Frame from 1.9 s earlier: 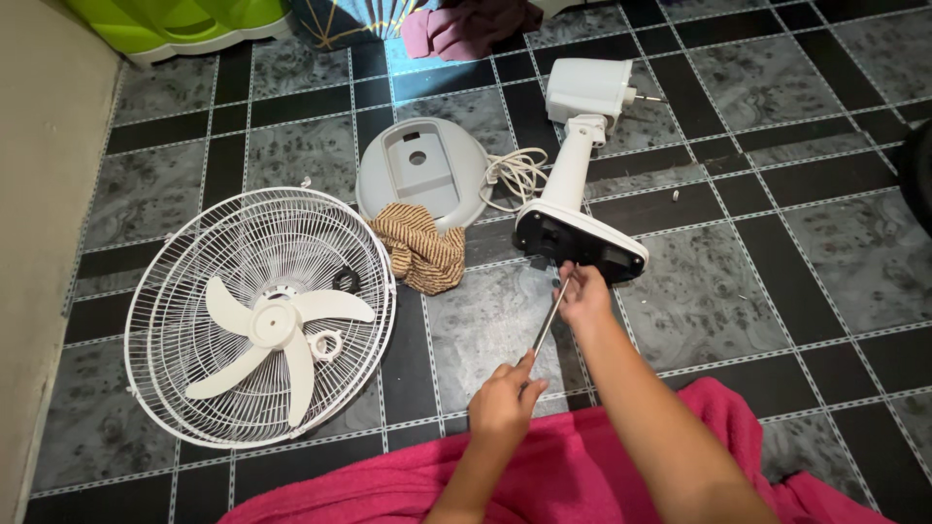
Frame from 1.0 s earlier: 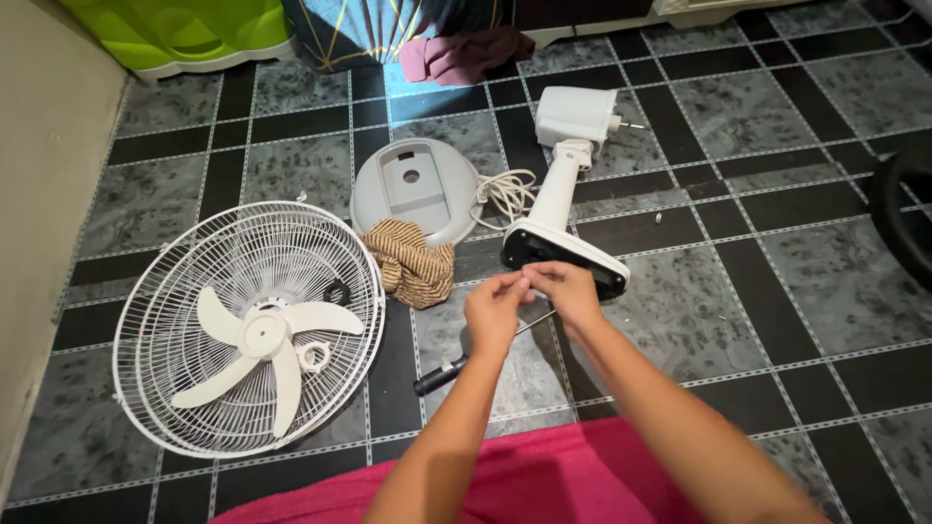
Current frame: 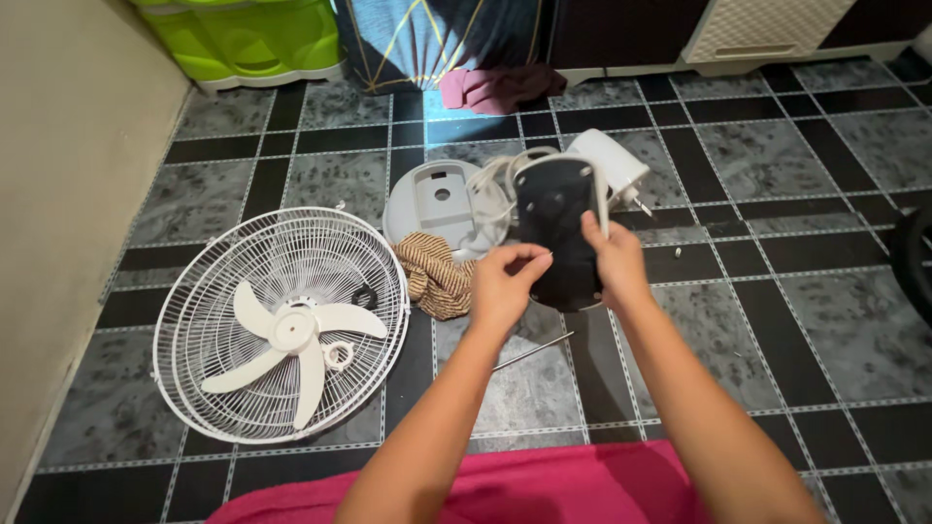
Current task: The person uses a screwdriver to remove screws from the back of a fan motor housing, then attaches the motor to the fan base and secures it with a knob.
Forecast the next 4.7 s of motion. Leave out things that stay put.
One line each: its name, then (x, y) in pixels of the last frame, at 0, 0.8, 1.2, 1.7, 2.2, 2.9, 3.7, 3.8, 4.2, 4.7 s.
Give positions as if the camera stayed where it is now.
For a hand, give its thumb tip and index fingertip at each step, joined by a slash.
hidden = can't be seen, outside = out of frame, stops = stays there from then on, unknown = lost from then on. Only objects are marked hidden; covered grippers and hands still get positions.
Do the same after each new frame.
white fan motor unit with black mounting plate: (568, 215) (606, 209) (607, 210) (604, 213) (615, 206) (608, 214) (608, 208) (609, 207) (599, 202) (599, 202)
long screwdriver with black handle: (507, 364) (507, 364) (507, 364) (507, 364) (507, 364) (507, 364) (523, 349) (511, 317) (528, 246) (522, 253)
left hand: (545, 260)/(541, 254) (603, 227)/(598, 220) (604, 231)/(596, 220) (597, 226)/(586, 215) (605, 221)/(594, 210) (520, 327)/(515, 319) (496, 360)/(506, 337) (471, 344)/(494, 303) (493, 269)/(490, 233) (479, 279)/(477, 246)
right hand: (589, 216)/(577, 233) (644, 213)/(615, 218) (646, 214)/(617, 223) (645, 219)/(616, 222) (619, 227)/(622, 219) (614, 229)/(618, 223) (617, 221)/(621, 217) (618, 219)/(622, 215) (607, 216)/(611, 208) (609, 217)/(612, 209)

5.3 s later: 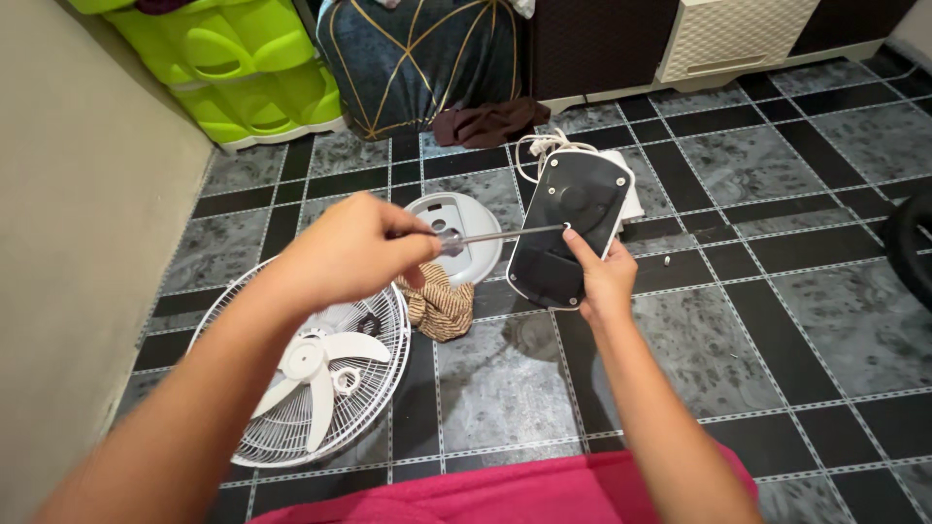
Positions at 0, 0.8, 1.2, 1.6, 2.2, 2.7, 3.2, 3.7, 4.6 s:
white fan motor unit with black mounting plate: (572, 221) (581, 219) (587, 217) (589, 215) (592, 206) (579, 216) (584, 212) (590, 208) (593, 207)
long screwdriver with black handle: (469, 240) (490, 238) (510, 249) (516, 251) (518, 255) (519, 258) (538, 245) hidden hidden
left hand: (435, 247)/(437, 249) (462, 248)/(459, 235) (491, 273)/(481, 254) (495, 259)/(472, 278) (532, 314)/(538, 294) (505, 277)/(494, 288) (488, 291)/(528, 220) (544, 272)/(541, 243) (520, 306)/(513, 287)
right hand: (571, 233)/(576, 226) (577, 232)/(583, 224) (585, 229)/(589, 224) (588, 225)/(592, 220) (569, 232)/(576, 225) (570, 227)/(579, 221) (580, 225)/(587, 219) (570, 229)/(577, 223) (576, 222)/(584, 221)

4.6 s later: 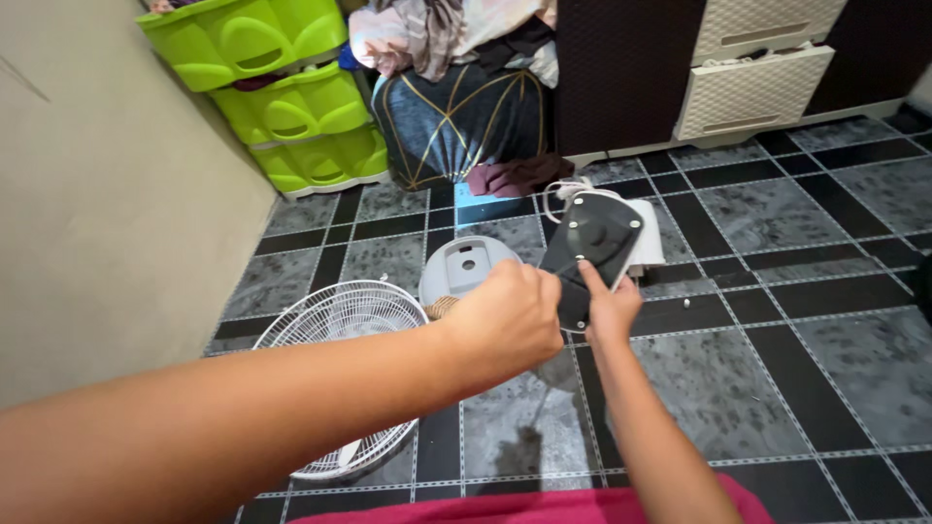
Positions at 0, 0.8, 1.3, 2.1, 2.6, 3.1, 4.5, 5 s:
long screwdriver with black handle: hidden hidden (544, 260) (549, 266) (544, 259) hidden (567, 259) (554, 263)
small silver screw: (580, 259) (569, 264) (588, 256) (583, 263) (592, 254) (580, 263) (600, 247) (601, 253)
left hand: (523, 324)/(517, 308) (536, 285)/(547, 239) (518, 296)/(531, 260) (543, 277)/(517, 287) (544, 280)/(534, 259) (526, 293)/(525, 286) (525, 303)/(532, 278) (544, 280)/(520, 272)
right hand: (584, 264)/(591, 263) (575, 265)/(585, 261) (589, 259)/(598, 255) (589, 266)/(595, 263) (595, 257)/(602, 254) (585, 266)/(594, 266) (598, 252)/(605, 250) (599, 257)/(607, 256)

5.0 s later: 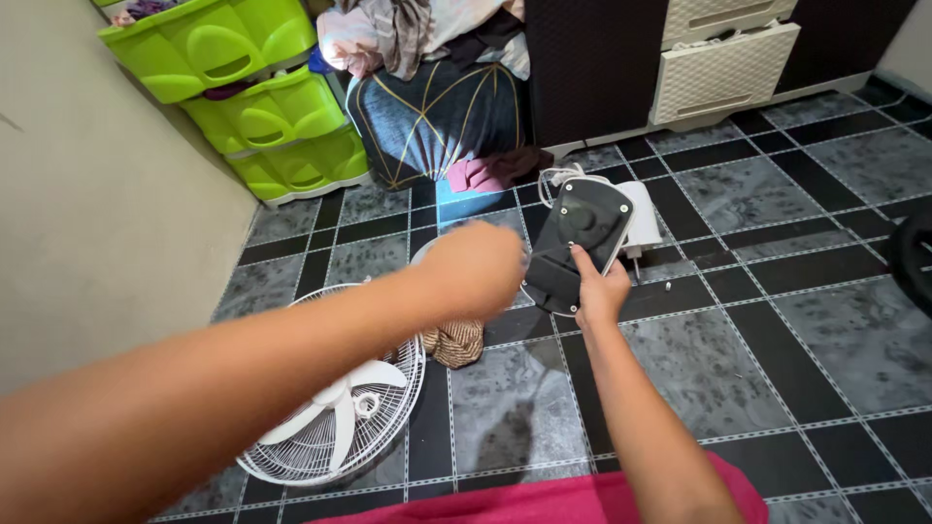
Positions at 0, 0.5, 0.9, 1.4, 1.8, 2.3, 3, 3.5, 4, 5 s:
long screwdriver with black handle: (526, 258) (513, 248) (516, 255) (520, 264) (520, 262) (519, 258) (521, 258) (523, 259) (552, 263) (543, 262)
left hand: (517, 275)/(494, 269) (501, 246)/(479, 269) (513, 286)/(519, 266) (515, 266)/(479, 291) (507, 291)/(510, 271) (520, 256)/(483, 263) (508, 310)/(523, 273) (518, 265)/(483, 265) (517, 302)/(527, 281) (519, 286)/(529, 251)

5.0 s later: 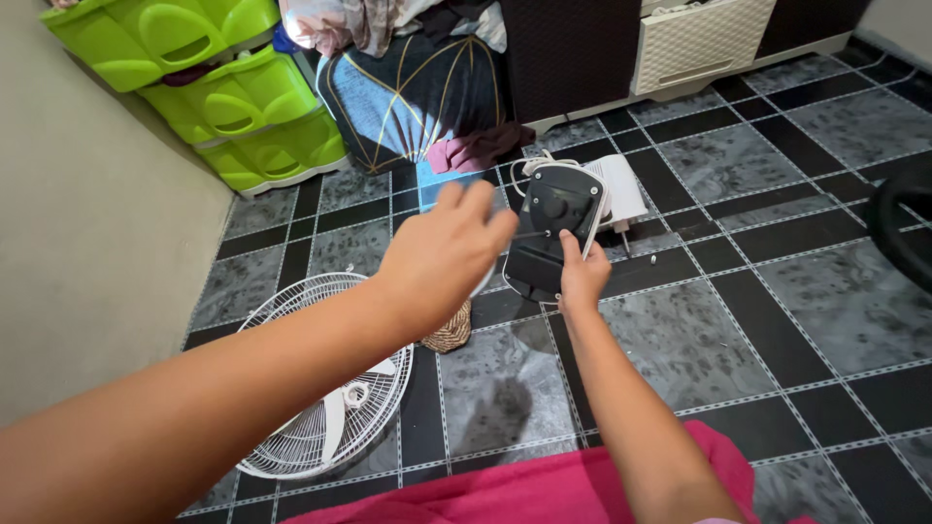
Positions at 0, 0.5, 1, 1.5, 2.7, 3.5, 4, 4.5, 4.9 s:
long screwdriver with black handle: (513, 239) (526, 240) (511, 241) (484, 254) (459, 272) (467, 267) (469, 277) (472, 261) (491, 257)
small silver screw: (548, 233) (549, 231) (547, 231) (552, 233) (531, 244) (526, 249) (537, 240) (549, 232) (545, 237)
left hand: (489, 265)/(497, 227) (476, 279)/(491, 256) (482, 259)/(476, 247) (469, 242)/(472, 260) (448, 304)/(456, 264) (460, 289)/(460, 264) (456, 297)/(455, 291) (455, 270)/(455, 264) (448, 302)/(468, 265)
right hand: (566, 232)/(566, 237) (568, 231)/(566, 236) (565, 231)/(566, 234) (569, 233)/(568, 237) (536, 241)/(552, 241) (529, 250)/(549, 250) (541, 239)/(556, 239) (553, 232)/(566, 232) (557, 234)/(562, 237)

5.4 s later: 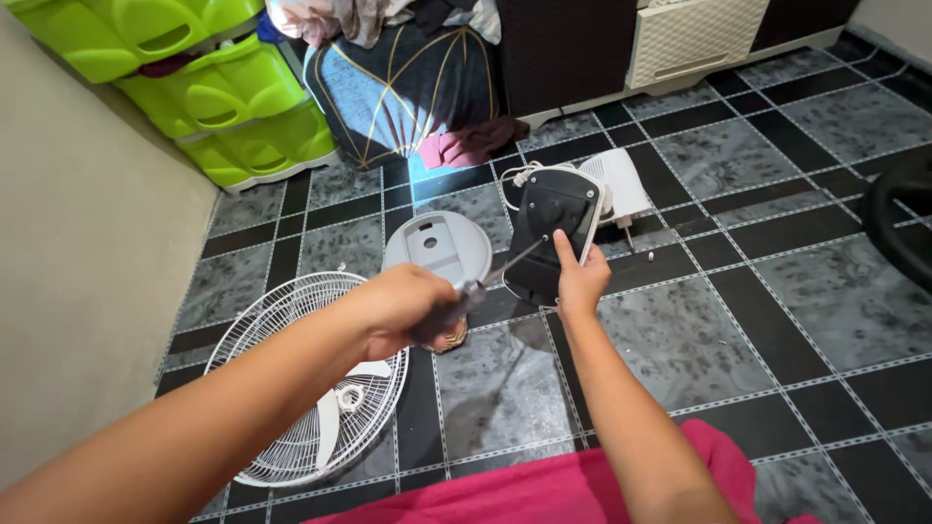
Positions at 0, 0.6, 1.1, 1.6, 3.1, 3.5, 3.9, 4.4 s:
white fan motor unit with black mounting plate: (564, 226) (565, 229) (567, 227) (567, 226) (571, 224) (569, 243) (534, 268) (542, 267)
long screwdriver with black handle: (481, 285) (500, 260) (491, 252) (500, 250) (446, 245) (480, 290) (505, 314) (594, 327)
left hand: (459, 291)/(463, 307) (475, 309)/(474, 289) (479, 257)/(462, 263) (454, 276)/(473, 243) (423, 277)/(422, 245) (448, 311)/(459, 316) (471, 336)/(482, 334) (559, 341)/(568, 344)
right hand: (560, 235)/(565, 235) (562, 236)/(568, 236) (563, 234)/(569, 235) (564, 233)/(569, 233) (579, 228)/(580, 227) (540, 279)/(558, 275) (515, 330)/(537, 316) (592, 313)/(597, 311)

